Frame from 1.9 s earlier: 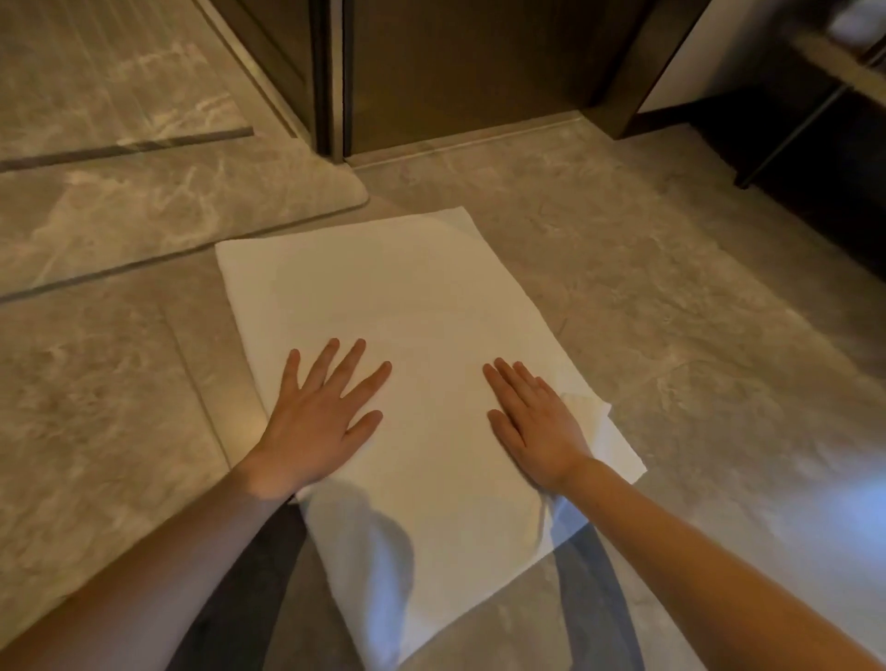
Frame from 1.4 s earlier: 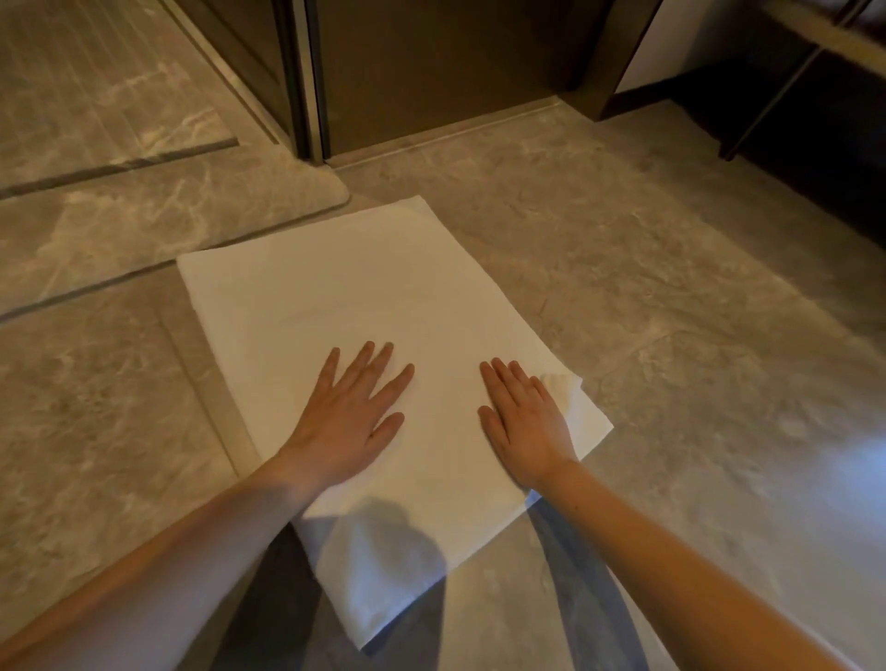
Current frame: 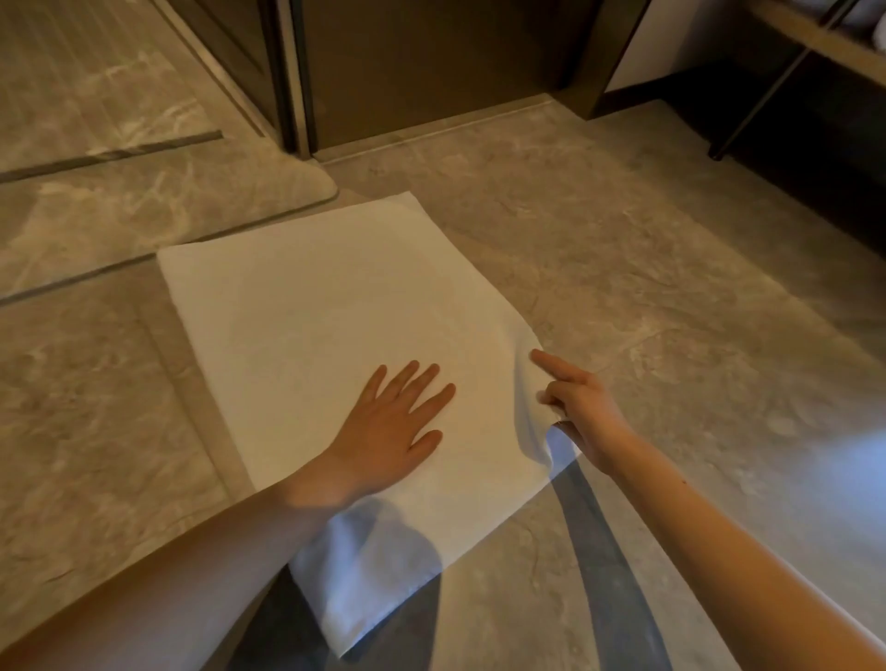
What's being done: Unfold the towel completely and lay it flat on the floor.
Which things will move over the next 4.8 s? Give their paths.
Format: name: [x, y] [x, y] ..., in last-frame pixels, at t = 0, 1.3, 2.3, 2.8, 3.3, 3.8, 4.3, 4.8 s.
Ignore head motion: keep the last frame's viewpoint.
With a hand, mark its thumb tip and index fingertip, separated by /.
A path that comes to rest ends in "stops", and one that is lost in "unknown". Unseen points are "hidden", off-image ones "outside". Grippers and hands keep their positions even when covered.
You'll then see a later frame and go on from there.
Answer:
white towel: [360, 387] [372, 401] [211, 485] outside [74, 566] [144, 515] [180, 479] [194, 478]
left hand: [439, 428]/[450, 383] [427, 311]/[440, 278] [30, 348]/[58, 246] outside outside outside [12, 530]/[9, 465] outside
right hand: [549, 394]/[531, 359] [474, 411]/[439, 353] [70, 525]/outside outside outside outside [111, 473]/[101, 417] [105, 480]/[93, 420]

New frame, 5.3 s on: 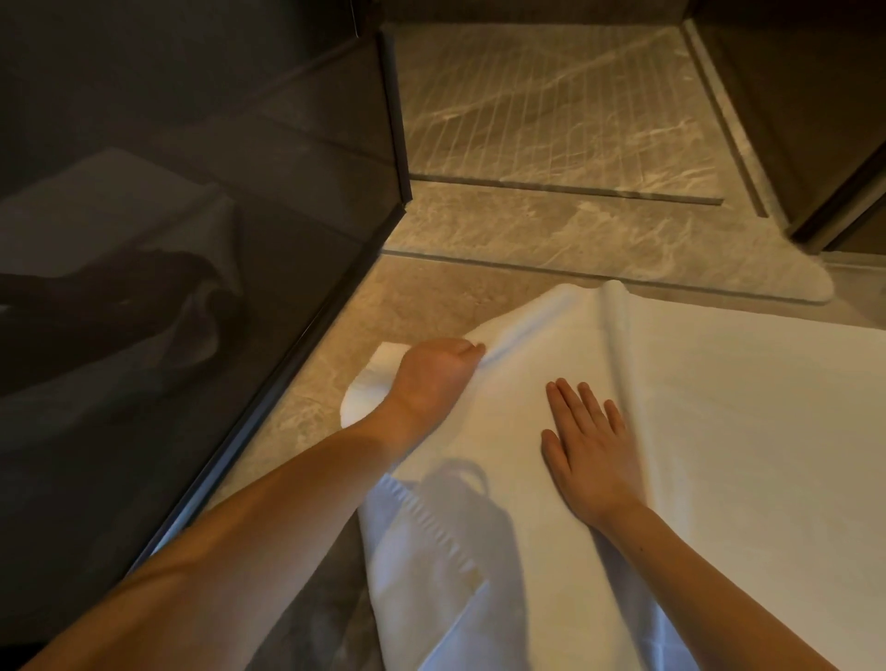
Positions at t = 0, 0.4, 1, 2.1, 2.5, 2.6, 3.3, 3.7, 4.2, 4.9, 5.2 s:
white towel: [644, 491] [643, 498] [635, 495] [633, 490] [623, 460] [618, 454] [618, 454] [601, 457] [611, 448] [617, 453] [623, 459]
left hand: [466, 363]/[475, 349] [480, 366]/[481, 320] [450, 389]/[443, 354] [405, 365]/[420, 341] [419, 301]/[423, 262] [458, 331]/[461, 296] [441, 422]/[451, 408] [389, 442]/[354, 453] [389, 440]/[343, 459] [342, 508]/[299, 508] [398, 437]/[403, 407]
right hand: [552, 429]/[556, 383] [551, 429]/[557, 384] [550, 430]/[556, 386] [549, 430]/[555, 387] [536, 420]/[542, 375] [536, 419]/[542, 375] [496, 408]/[506, 368] [483, 426]/[489, 384] stops

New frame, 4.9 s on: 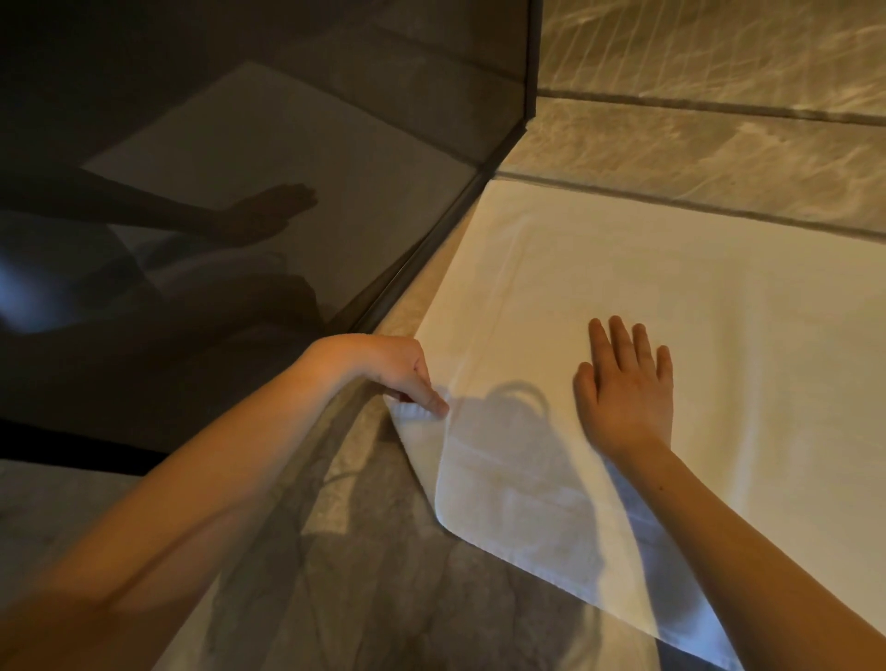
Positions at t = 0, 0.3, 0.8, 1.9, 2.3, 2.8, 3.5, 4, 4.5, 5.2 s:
white towel: [741, 408] [738, 420] [719, 428] stops
left hand: [448, 411]/[410, 404] [504, 356]/[509, 330] [500, 391]/[505, 346] [536, 234]/[537, 201] [559, 234]/[557, 198] [526, 323]/[530, 282] [502, 437]/[500, 383] [473, 426]/[480, 377] [452, 440]/[461, 392] [523, 435]/[526, 381]
right hand: [590, 364]/[602, 324] [588, 363]/[600, 323] [577, 366]/[590, 323] [724, 272]/[743, 243] [784, 286]/[818, 256] [649, 349]/[666, 310] [508, 399]/[535, 358] [739, 512]/[776, 469] [469, 448]/[497, 399] [683, 477]/[714, 423]

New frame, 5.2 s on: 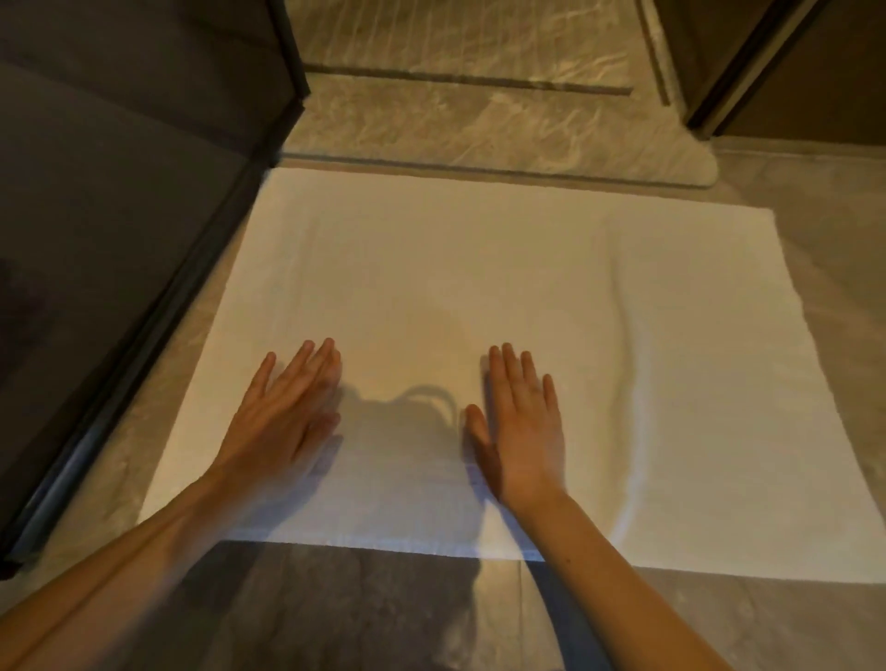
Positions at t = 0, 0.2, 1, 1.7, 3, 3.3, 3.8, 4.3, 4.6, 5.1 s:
left hand: [338, 408]/[336, 357] [451, 379]/[458, 337] [530, 423]/[539, 378] [561, 458]/[568, 405] [572, 311]/[579, 271] [566, 311]/[573, 268] [591, 252]/[599, 209] [577, 255]/[578, 220] [576, 251]/[577, 217] [445, 408]/[452, 361]
right hand: [477, 403]/[497, 352] [471, 341]/[489, 300] [622, 394]/[641, 361] [802, 506]/[836, 475] [584, 300]/[595, 271] [668, 322]/[683, 293] [644, 257]/[662, 226] [708, 270]/[725, 245] [731, 272]/[757, 251] [443, 370]/[456, 328]

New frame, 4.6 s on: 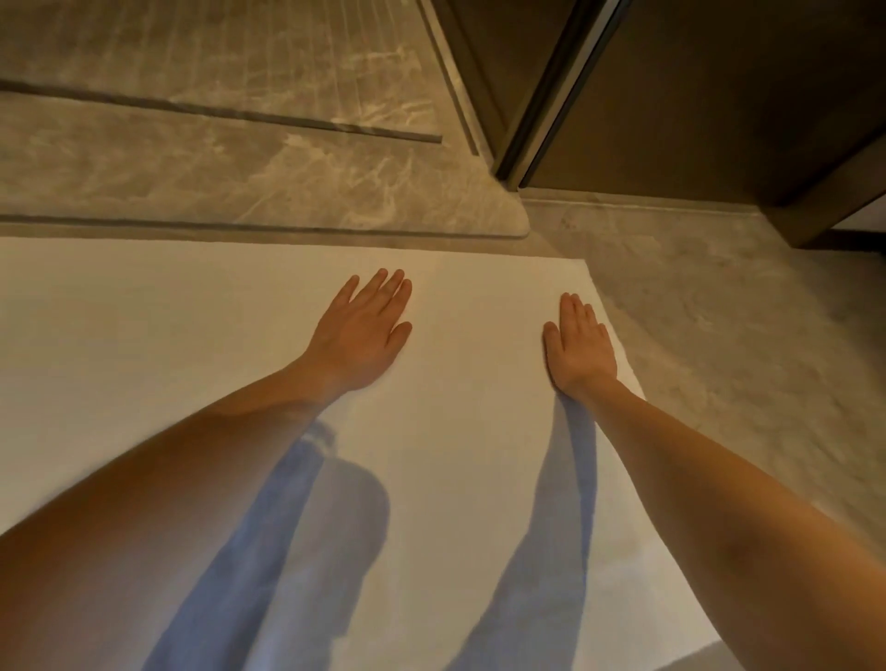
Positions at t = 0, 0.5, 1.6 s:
left hand: [402, 320]/[400, 279] [242, 580]/[252, 501] [369, 647]/[374, 556]
right hand: [555, 324]/[573, 299] [226, 535]/[247, 459] [630, 535]/[645, 491]

